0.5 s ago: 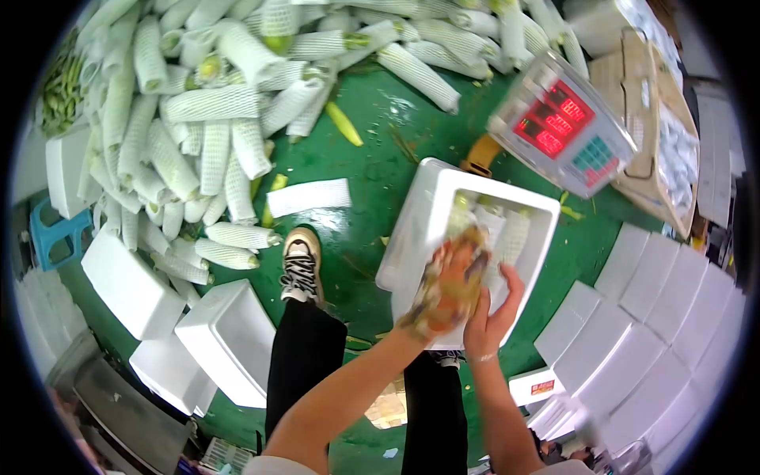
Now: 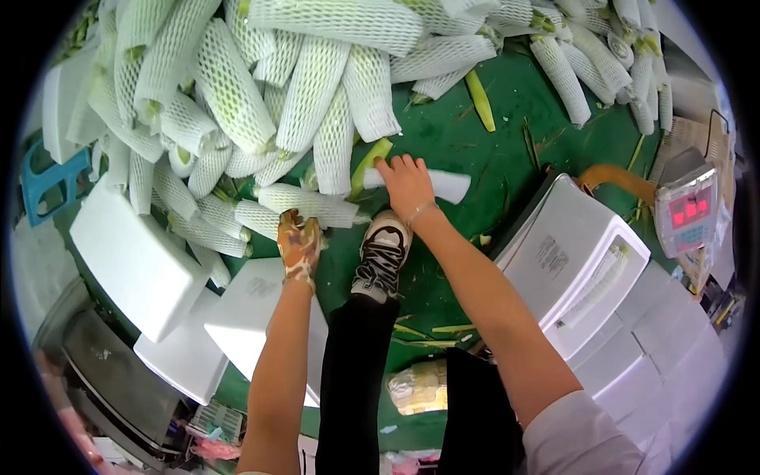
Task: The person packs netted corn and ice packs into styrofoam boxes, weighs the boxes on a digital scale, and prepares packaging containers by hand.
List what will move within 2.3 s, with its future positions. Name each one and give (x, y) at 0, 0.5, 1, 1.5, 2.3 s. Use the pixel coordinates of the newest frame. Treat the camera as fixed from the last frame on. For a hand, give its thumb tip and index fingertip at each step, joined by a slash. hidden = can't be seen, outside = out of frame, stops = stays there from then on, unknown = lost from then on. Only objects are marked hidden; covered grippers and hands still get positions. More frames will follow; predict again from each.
white foam sleeve: (418, 182) (238, 258) (223, 240) stops
netted corn cob: (334, 142) (337, 131) (360, 303) (258, 411) (413, 390)
netted corn cob: (336, 20) (336, 20) (336, 20) (335, 31) (250, 176)
left hand: (315, 227)/(306, 215) (230, 259)/(222, 254) (329, 248)/(322, 227) (197, 409)/(262, 359) (387, 368)/(396, 355)
right hand: (393, 187)/(380, 159) (316, 146)/(358, 126) (348, 344)/(369, 287) (320, 41)/outside outside

